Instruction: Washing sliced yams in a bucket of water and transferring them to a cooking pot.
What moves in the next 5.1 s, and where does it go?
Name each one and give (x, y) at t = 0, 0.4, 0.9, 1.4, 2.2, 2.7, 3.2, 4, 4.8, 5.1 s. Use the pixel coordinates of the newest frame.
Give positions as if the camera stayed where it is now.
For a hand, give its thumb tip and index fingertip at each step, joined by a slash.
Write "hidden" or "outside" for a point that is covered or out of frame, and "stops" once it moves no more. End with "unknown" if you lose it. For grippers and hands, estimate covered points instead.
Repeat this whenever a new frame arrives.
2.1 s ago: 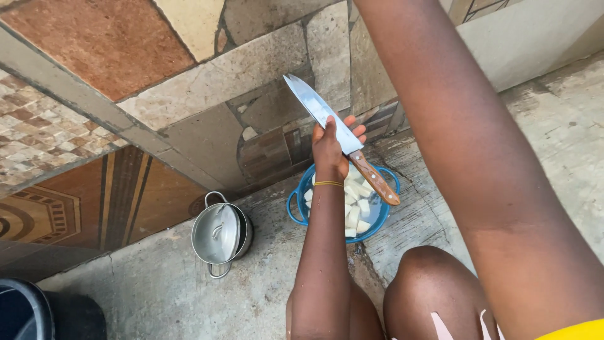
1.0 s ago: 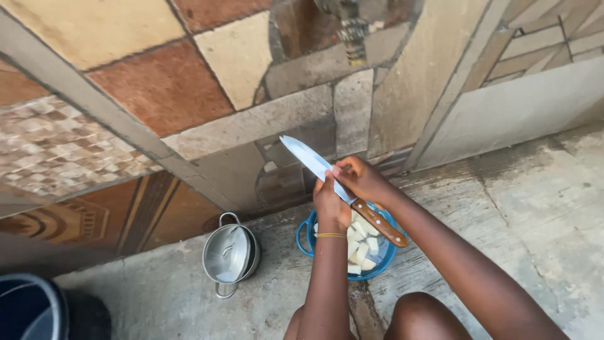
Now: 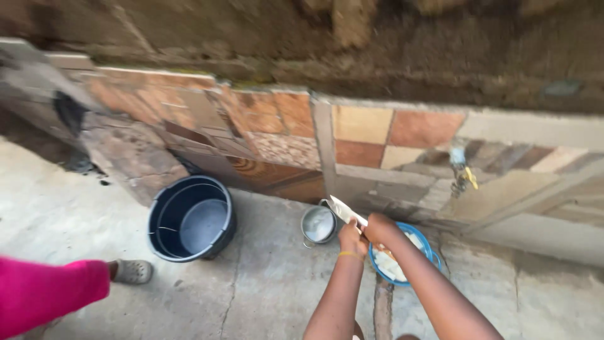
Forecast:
wooden-handled kitchen knives: (357, 221) (316, 240) (364, 269) outside outside hidden hidden hidden hidden hidden
left hand: (352, 215)/(356, 217) (327, 220)/(339, 220) (348, 229)/(359, 235) (460, 264)/(468, 280) outside outside outside outside unknown
right hand: (360, 229)/(370, 230) (341, 238)/(345, 235) (364, 253)/(373, 259) (472, 296)/(481, 317) outside outside outside outside unknown

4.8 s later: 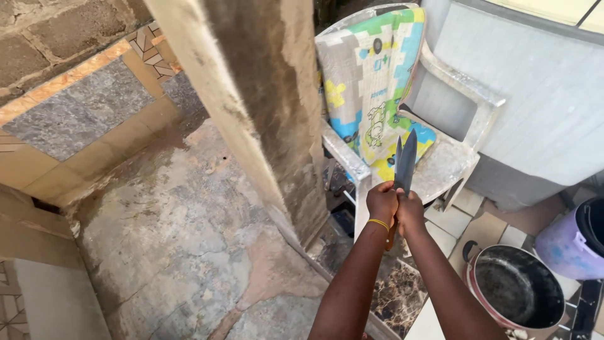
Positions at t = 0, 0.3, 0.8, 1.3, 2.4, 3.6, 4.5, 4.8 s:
wooden-handled kitchen knives: (401, 186) (414, 169) (413, 171) (411, 176) (415, 159) stops
red cooking pot with black interior and handles: (514, 289) (514, 289) (514, 289) (514, 289) (514, 289) (500, 296) (491, 260) (468, 242)
left hand: (393, 190)/(396, 182) (404, 180)/(406, 172) (404, 180)/(407, 176) (407, 179)/(410, 187) (480, 269)/(466, 254) (444, 262)/(441, 256) (427, 222)/(425, 218) (398, 212)/(392, 208)
right hand: (399, 189)/(393, 191) (409, 177)/(404, 179) (408, 179)/(404, 181) (409, 192)/(413, 196) (556, 305)/(562, 316) (584, 307)/(585, 310) (596, 256)/(599, 262) (578, 229)/(580, 233)

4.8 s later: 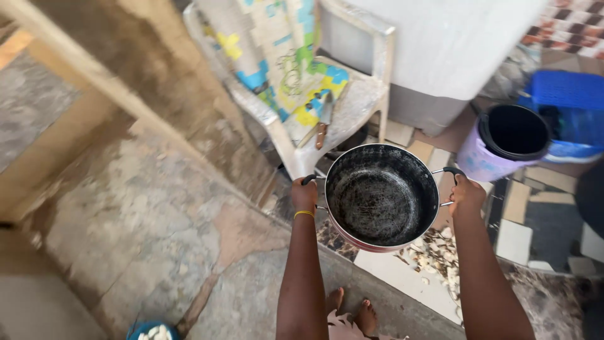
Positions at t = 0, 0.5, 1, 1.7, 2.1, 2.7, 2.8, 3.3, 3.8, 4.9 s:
red cooking pot with black interior and handles: (381, 197) (292, 265) outside outside outside outside outside (81, 332) (119, 309) (132, 304)
left hand: (313, 182)/(309, 179) (212, 273)/(208, 276) outside outside outside outside outside outside outside (131, 335)/(120, 339)
right hand: (456, 174)/(459, 177) (359, 201)/(360, 204) (254, 244)/(259, 247) (95, 255)/(103, 255) (59, 265)/(68, 264) (56, 278)/(65, 276) (62, 277)/(71, 276) (104, 269)/(110, 269) (135, 258)/(140, 259) (147, 254)/(152, 253)

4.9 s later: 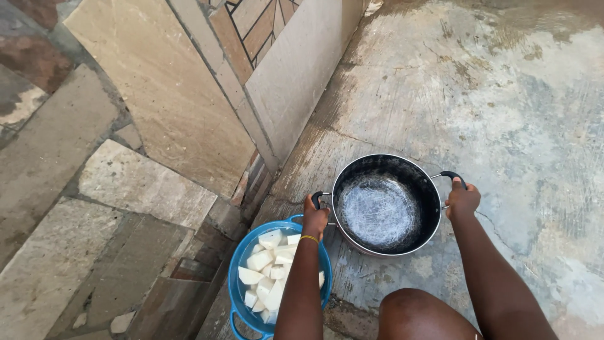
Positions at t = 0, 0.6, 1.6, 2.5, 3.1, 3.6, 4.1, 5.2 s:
left hand: (328, 209)/(316, 194) (299, 208)/(290, 197) (280, 282)/(244, 262) (254, 270)/(259, 271) (273, 291)/(266, 289) (288, 306)/(249, 279) (274, 282)/(249, 277) (236, 289)/(263, 291)
right hand: (456, 176)/(456, 182) (390, 156)/(403, 144) (263, 273)/(256, 244) (272, 250)/(280, 255) (274, 284)/(277, 273) (270, 301)/(279, 256) (273, 284)/(284, 257) (275, 264)/(287, 276)

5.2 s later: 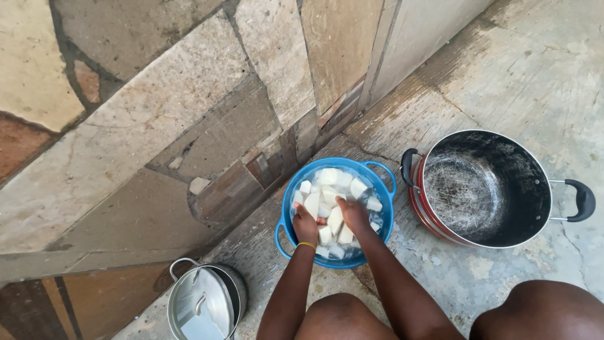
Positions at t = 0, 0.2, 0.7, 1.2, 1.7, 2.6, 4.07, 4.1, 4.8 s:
left hand: (295, 202)/(317, 214) (305, 204)/(317, 213) (323, 201)/(302, 199) (314, 196)/(312, 190) (320, 196)/(321, 193) (284, 197)/(307, 191) (313, 197)/(314, 191) (314, 198)/(315, 191) (324, 205)/(322, 200)
right hand: (337, 196)/(341, 212) (334, 198)/(343, 200) (332, 196)/(334, 169) (317, 197)/(324, 185) (331, 180)/(330, 187) (313, 218)/(315, 199) (316, 188)/(328, 194) (317, 187)/(328, 194) (329, 200)/(327, 190)

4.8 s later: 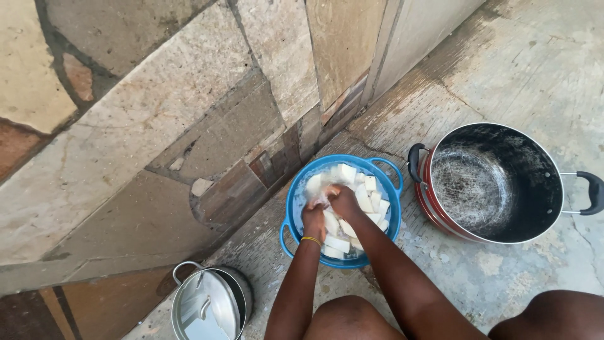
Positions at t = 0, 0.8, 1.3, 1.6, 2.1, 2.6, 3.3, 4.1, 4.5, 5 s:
left hand: (323, 204)/(321, 199) (326, 198)/(321, 190) (331, 206)/(331, 201) (345, 207)/(343, 204) (349, 210)/(335, 190) (342, 208)/(338, 198) (326, 200)/(334, 209) (341, 212)/(319, 213) (344, 215)/(335, 211) (334, 214)/(334, 213)
right hand: (328, 199)/(325, 189) (328, 179)/(330, 194) (340, 196)/(340, 196) (352, 201)/(355, 201) (352, 201)/(373, 184) (343, 200)/(349, 191) (343, 187)/(346, 205) (348, 209)/(358, 222) (350, 206)/(358, 203) (350, 201)/(352, 207)

